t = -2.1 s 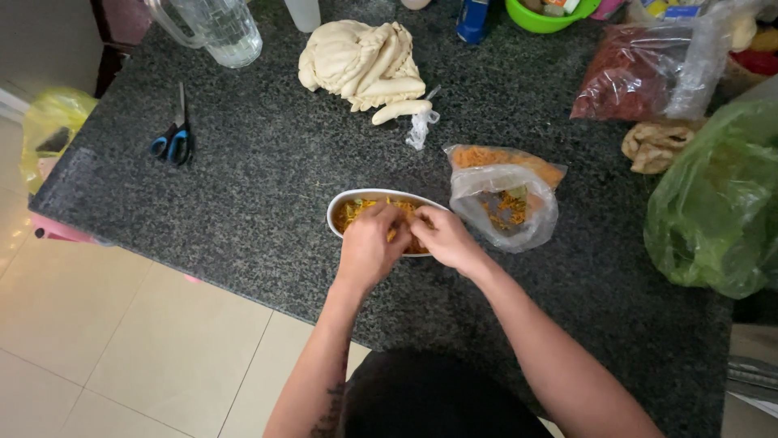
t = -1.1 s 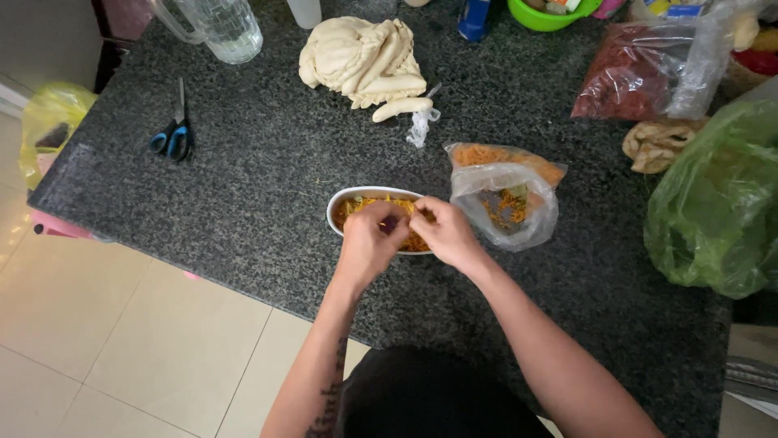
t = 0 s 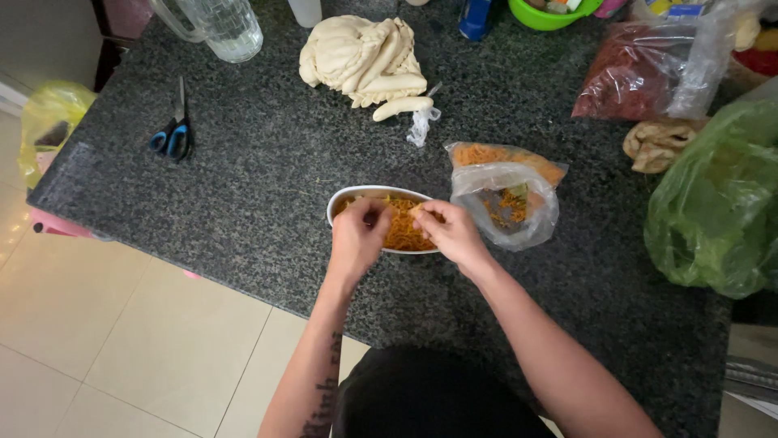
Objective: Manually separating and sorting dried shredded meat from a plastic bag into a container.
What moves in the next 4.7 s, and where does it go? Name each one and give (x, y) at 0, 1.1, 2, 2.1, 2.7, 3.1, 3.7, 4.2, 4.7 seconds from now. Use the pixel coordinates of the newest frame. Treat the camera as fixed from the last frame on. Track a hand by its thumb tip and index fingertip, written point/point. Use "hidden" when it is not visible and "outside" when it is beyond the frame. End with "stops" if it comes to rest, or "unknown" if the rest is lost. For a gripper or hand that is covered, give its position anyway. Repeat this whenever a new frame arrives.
left hand: (391, 216)/(387, 215) (403, 225)/(401, 221) (419, 237)/(413, 216) (412, 226)/(413, 216) (412, 224)/(409, 210) (393, 216)/(394, 209) (394, 212)/(392, 210) (395, 214)/(395, 212) (403, 220)/(403, 213)
right hand: (418, 213)/(414, 214) (408, 221)/(408, 219) (415, 206)/(408, 203) (409, 214)/(402, 206) (408, 212)/(404, 200) (418, 205)/(412, 199) (412, 207)/(411, 199) (412, 207)/(407, 209) (406, 209)/(405, 212)

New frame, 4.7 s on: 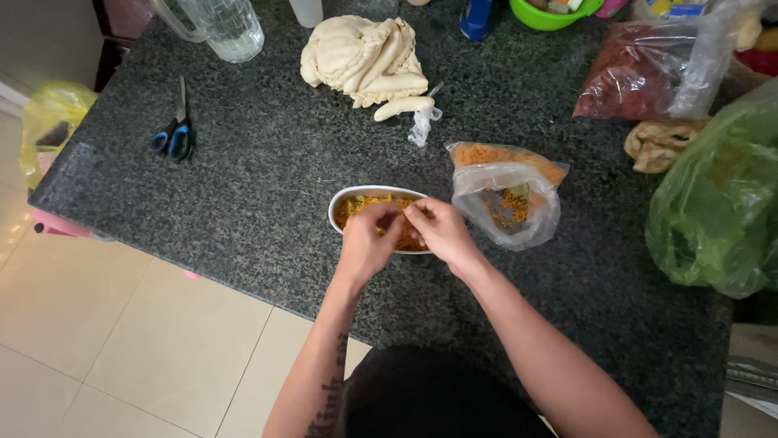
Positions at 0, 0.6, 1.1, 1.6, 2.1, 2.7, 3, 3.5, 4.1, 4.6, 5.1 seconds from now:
left hand: (403, 221)/(404, 213) (400, 225)/(394, 218) (390, 211)/(393, 214) (394, 207)/(394, 214) (388, 204)/(388, 208) (402, 221)/(400, 220) (399, 218)/(399, 220) (384, 210)/(388, 214) (390, 223)/(386, 209) (399, 218)/(396, 214) (399, 213)/(396, 212)
right hand: (407, 210)/(405, 213) (417, 206)/(414, 209) (410, 216)/(410, 210) (398, 217)/(401, 212) (412, 211)/(413, 208) (407, 217)/(407, 209) (407, 217)/(406, 211) (407, 214)/(408, 210) (426, 214)/(411, 198) (412, 212)/(409, 203) (405, 213)/(404, 205)

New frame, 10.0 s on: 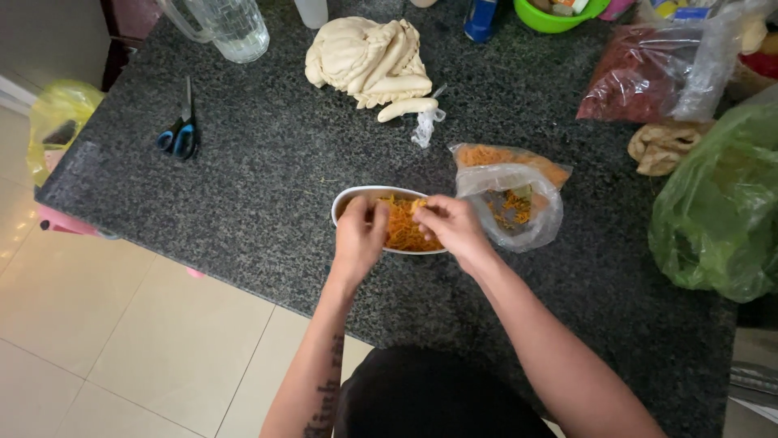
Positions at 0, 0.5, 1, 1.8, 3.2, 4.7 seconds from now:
left hand: (384, 203)/(379, 217) (398, 217)/(397, 213) (384, 207)/(382, 208) (403, 215)/(400, 216) (376, 212)/(377, 213) (427, 223)/(428, 185)
right hand: (417, 210)/(418, 207) (414, 215)/(412, 212) (422, 207)/(420, 207) (408, 212)/(406, 213) (414, 211)/(407, 213) (519, 205)/(523, 181)

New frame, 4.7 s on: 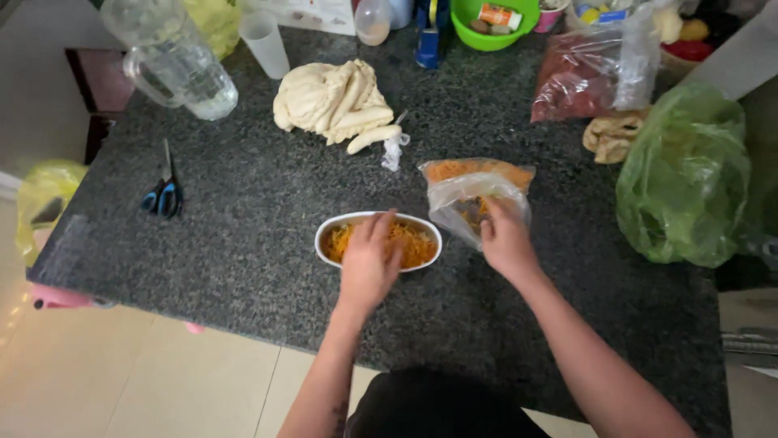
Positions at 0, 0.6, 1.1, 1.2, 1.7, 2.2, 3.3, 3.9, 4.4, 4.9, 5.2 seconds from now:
clear plastic bag of orange shredded meat: (478, 197) (485, 194) (492, 191) (496, 194) (500, 201) (497, 201) (502, 194) (502, 195) (502, 189) (490, 201) (490, 201)
handful of orange shredded meat: hidden hidden hidden hidden (496, 212) (495, 212) (511, 205) (510, 210) (512, 205) (427, 219) (404, 230)
left hand: (399, 249)/(394, 214) (440, 208)/(446, 202) (449, 188)/(454, 176) (451, 187)/(457, 175) (457, 199)/(465, 187) (466, 206)/(463, 176) (508, 213)/(504, 207) (492, 196)/(491, 191) (500, 207)/(503, 192) (417, 223)/(417, 219) (387, 219)/(388, 226)
right hand: (484, 220)/(485, 198) (469, 208)/(478, 209) (472, 203)/(484, 202) (476, 212)/(493, 201) (486, 218)/(504, 204) (513, 197)/(506, 203) (520, 199)/(521, 205) (523, 210)/(528, 216) (520, 203)/(513, 201) (414, 216)/(416, 217) (400, 217)/(399, 222)

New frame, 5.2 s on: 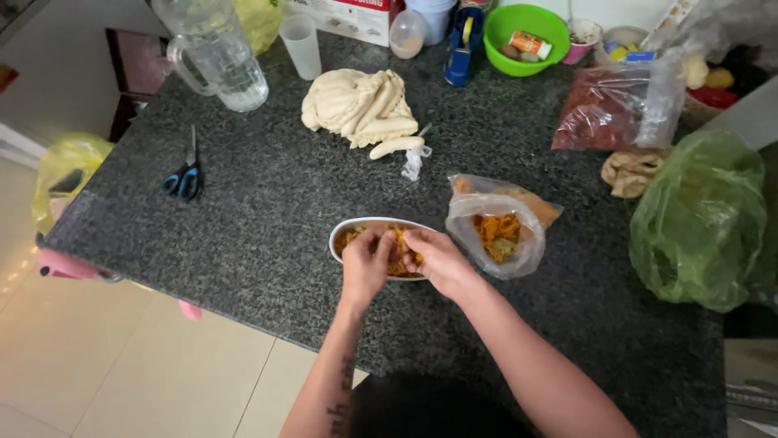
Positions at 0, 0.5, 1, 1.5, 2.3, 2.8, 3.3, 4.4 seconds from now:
left hand: (394, 236)/(393, 242) (385, 247)/(380, 244) (391, 242)/(390, 241) (388, 243)/(386, 242) (392, 254)/(391, 249) (393, 248)/(391, 250) (391, 254)/(389, 254) (388, 240)/(389, 242)
right hand: (406, 235)/(405, 239) (413, 236)/(411, 237) (395, 247)/(398, 245) (390, 242)/(395, 247) (404, 244)/(407, 239) (399, 251)/(397, 248) (394, 252)/(394, 251) (400, 247)/(397, 249)

